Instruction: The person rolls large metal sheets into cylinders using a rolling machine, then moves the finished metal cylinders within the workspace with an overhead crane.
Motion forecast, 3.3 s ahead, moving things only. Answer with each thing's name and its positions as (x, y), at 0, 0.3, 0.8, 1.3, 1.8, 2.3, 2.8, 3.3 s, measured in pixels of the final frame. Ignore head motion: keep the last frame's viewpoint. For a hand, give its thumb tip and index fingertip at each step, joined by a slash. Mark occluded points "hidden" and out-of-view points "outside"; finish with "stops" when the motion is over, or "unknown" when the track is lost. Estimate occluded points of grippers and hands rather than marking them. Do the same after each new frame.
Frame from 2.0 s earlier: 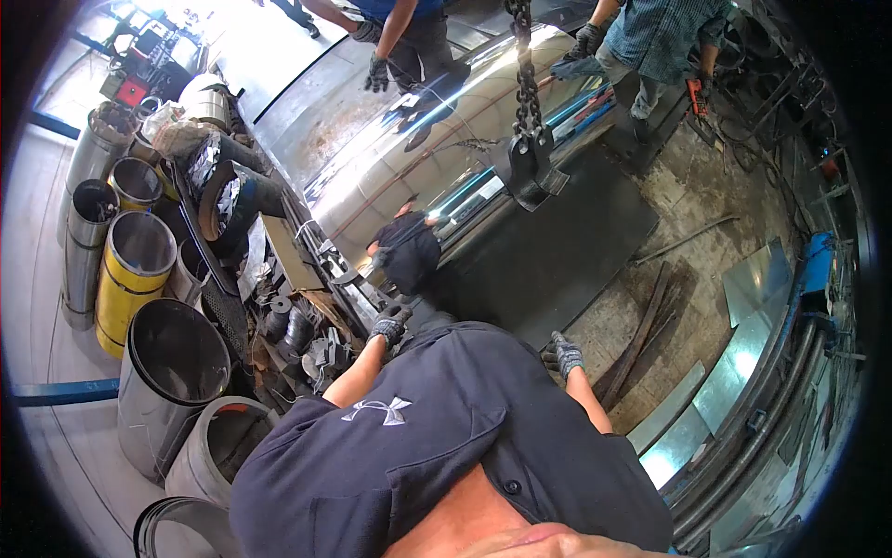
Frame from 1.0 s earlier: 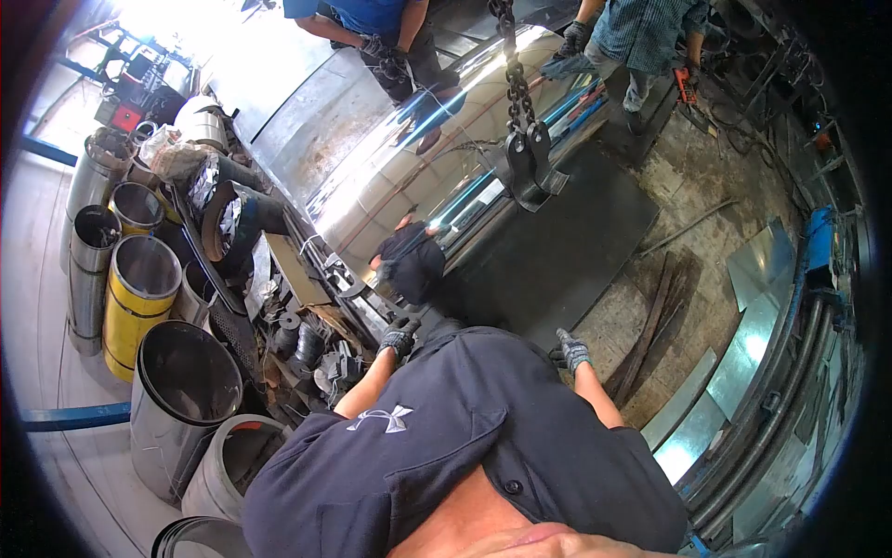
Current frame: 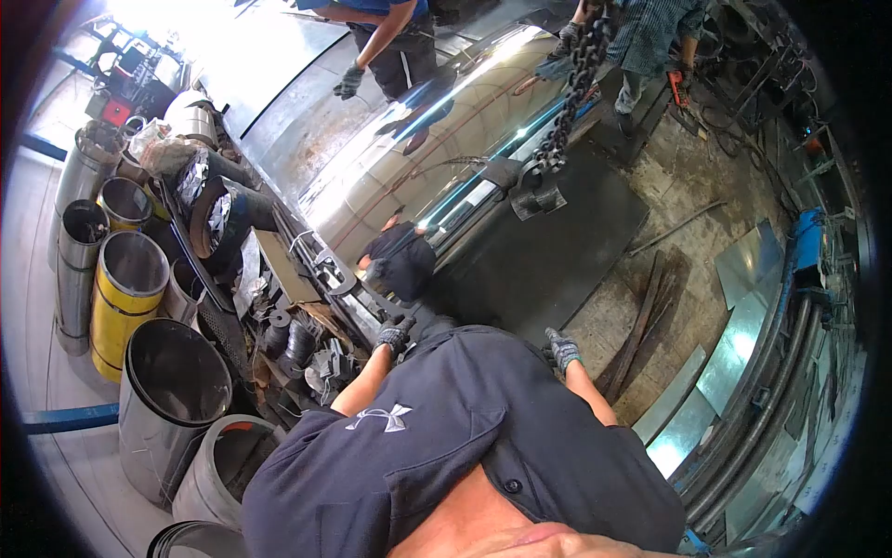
large shiny steel sheet coil: (443, 160) (443, 160) (443, 160) (443, 160) (443, 160) (443, 160) (431, 162) (428, 175)
left hand: (413, 317)/(406, 316) (414, 318)/(406, 318) (404, 316)/(397, 317) (390, 302)/(385, 303) (349, 257)/(330, 264) (343, 228)/(336, 242) (347, 231)/(324, 239) (309, 204)/(305, 226)
right hand: (547, 328)/(546, 335) (548, 326)/(546, 337) (545, 325)/(544, 331) (546, 318)/(547, 324) (552, 269)/(554, 280) (525, 215)/(532, 221) (450, 153)/(468, 144) (423, 138)/(438, 118)

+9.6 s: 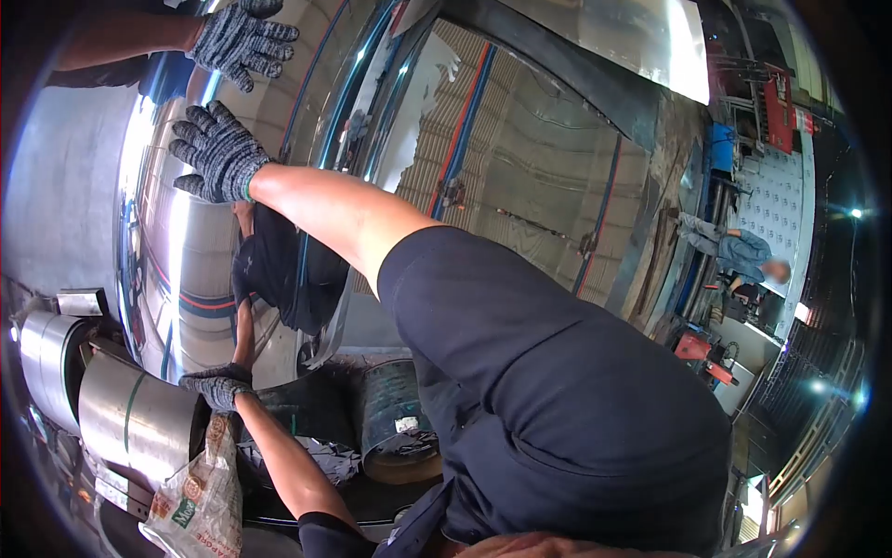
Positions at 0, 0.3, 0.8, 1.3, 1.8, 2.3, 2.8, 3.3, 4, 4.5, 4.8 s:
large shiny steel sheet coil: (251, 202) (248, 195) (266, 153) (258, 121) (263, 82) stops
left hand: (205, 370)/(188, 382) (201, 378)/(189, 382) (201, 378)/(199, 390) (199, 313)/(162, 347) (218, 310)/(178, 307) (268, 289)/(252, 280) (417, 297)/(396, 284) (467, 303)/(435, 290) (516, 129)/(477, 124) (467, 114)/(436, 113) (476, 142)/(451, 146)
right hand: (180, 184)/(176, 141) (182, 188)/(174, 147) (187, 196)/(174, 151) (251, 176)/(253, 167) (517, 308)/(515, 314) (504, 360)/(498, 357) (552, 335)/(544, 330) (534, 329)/(521, 334) (593, 261)/(583, 263) (627, 232)/(615, 234) (617, 242)/(604, 247)

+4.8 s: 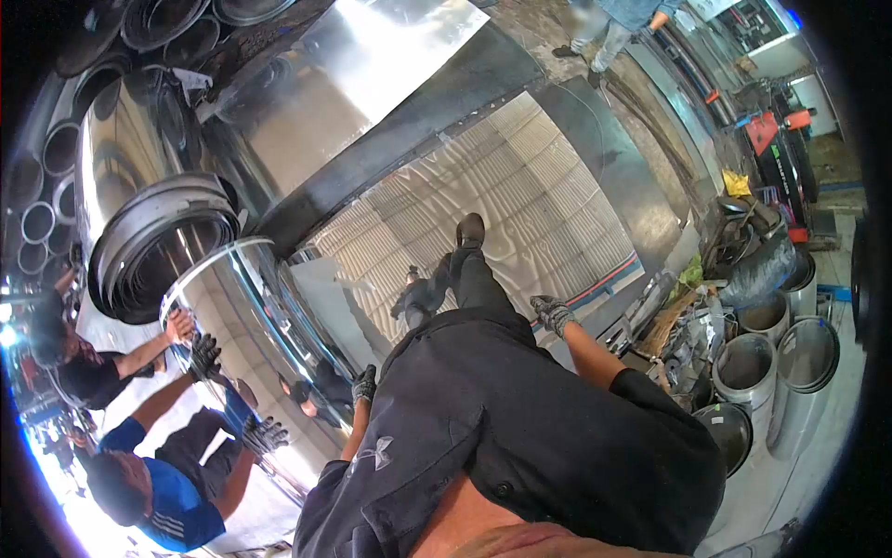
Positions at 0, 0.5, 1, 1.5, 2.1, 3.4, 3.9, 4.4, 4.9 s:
left hand: (372, 365)/(370, 370) (378, 219)/(371, 230) (443, 134)/(422, 141) (463, 37)/(436, 45) outside outside outside outside outside
right hand: (529, 298)/(531, 302) (562, 229)/(553, 237) (591, 154)/(585, 162) (593, 104)/(589, 114) (572, 82)/(569, 87) outside outside outside outside

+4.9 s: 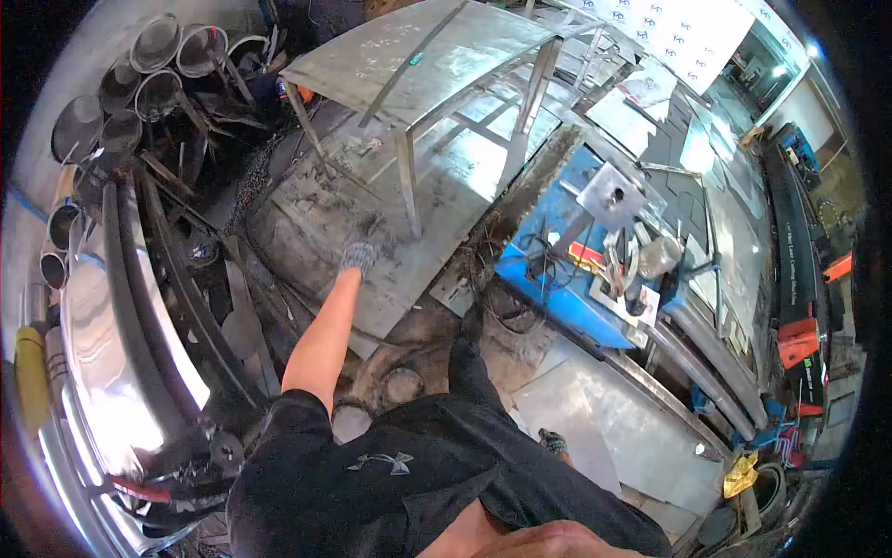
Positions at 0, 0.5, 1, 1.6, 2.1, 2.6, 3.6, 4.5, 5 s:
long steel ruler: (414, 56) (414, 56) (412, 54) (393, 77) (391, 110) (401, 133) (479, 210) (541, 147) (650, 274)
small green marker: (415, 59) (415, 59) (413, 63) (426, 97) (568, 471) (564, 387) hidden hidden hidden
small tape measure: hidden hidden hidden hidden (641, 301) (641, 301) (648, 303) (659, 244) (721, 269)
left hand: (382, 233)/(374, 217) (400, 98)/(374, 93) (397, 90)/(375, 89) (389, 97)/(371, 93) (380, 160)/(370, 157) (413, 146)/(417, 152) (464, 347)/(454, 349) (546, 276)/(536, 277) (643, 287)/(634, 280)
right hand: (541, 427)/(537, 436) (487, 127)/(482, 127) (419, 66)/(413, 60) (433, 105)/(435, 101) (560, 465)/(562, 468) (560, 384)/(558, 387) (635, 299)/(646, 310) (662, 246)/(651, 243) (773, 260)/(766, 226)

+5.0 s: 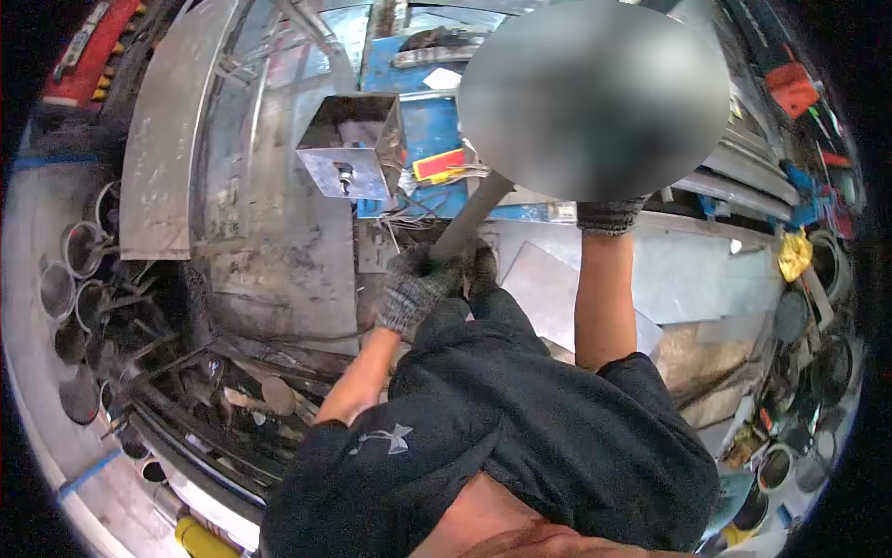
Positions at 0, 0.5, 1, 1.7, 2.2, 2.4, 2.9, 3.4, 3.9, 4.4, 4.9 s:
long steel ruler: (481, 206) (772, 253) (726, 253) (532, 293) (540, 233) (542, 212) (606, 281) (664, 419) (612, 514) (613, 531) (615, 537)
locking pliers and steel square: (493, 166) (493, 166) (493, 166) (493, 166) (494, 172) (506, 172) (529, 174) (597, 253) (638, 355) (680, 392) (695, 440)
small tape measure: (581, 169) (771, 288) (735, 262) hidden hidden hidden hidden hidden hidden hidden hidden
left hand: (452, 268)/(442, 257) (591, 295)/(585, 283) (579, 287)/(579, 257) (497, 157)/(502, 143) (481, 161)/(480, 145) (493, 168)/(488, 151) (505, 161)/(503, 140) (587, 274)/(579, 244) (632, 396)/(633, 370) (675, 400)/(676, 377) (692, 443)/(692, 427)
right hand: (703, 129)/(639, 62) (789, 287)/(777, 225) (749, 255)/(720, 233) (564, 307)/(556, 301) (554, 321)/(559, 312) (559, 349)/(557, 339) (585, 375)/(580, 365) (590, 462)/(589, 449) (566, 513)/(571, 496) (581, 524)/(591, 509) (595, 532)/(602, 520)

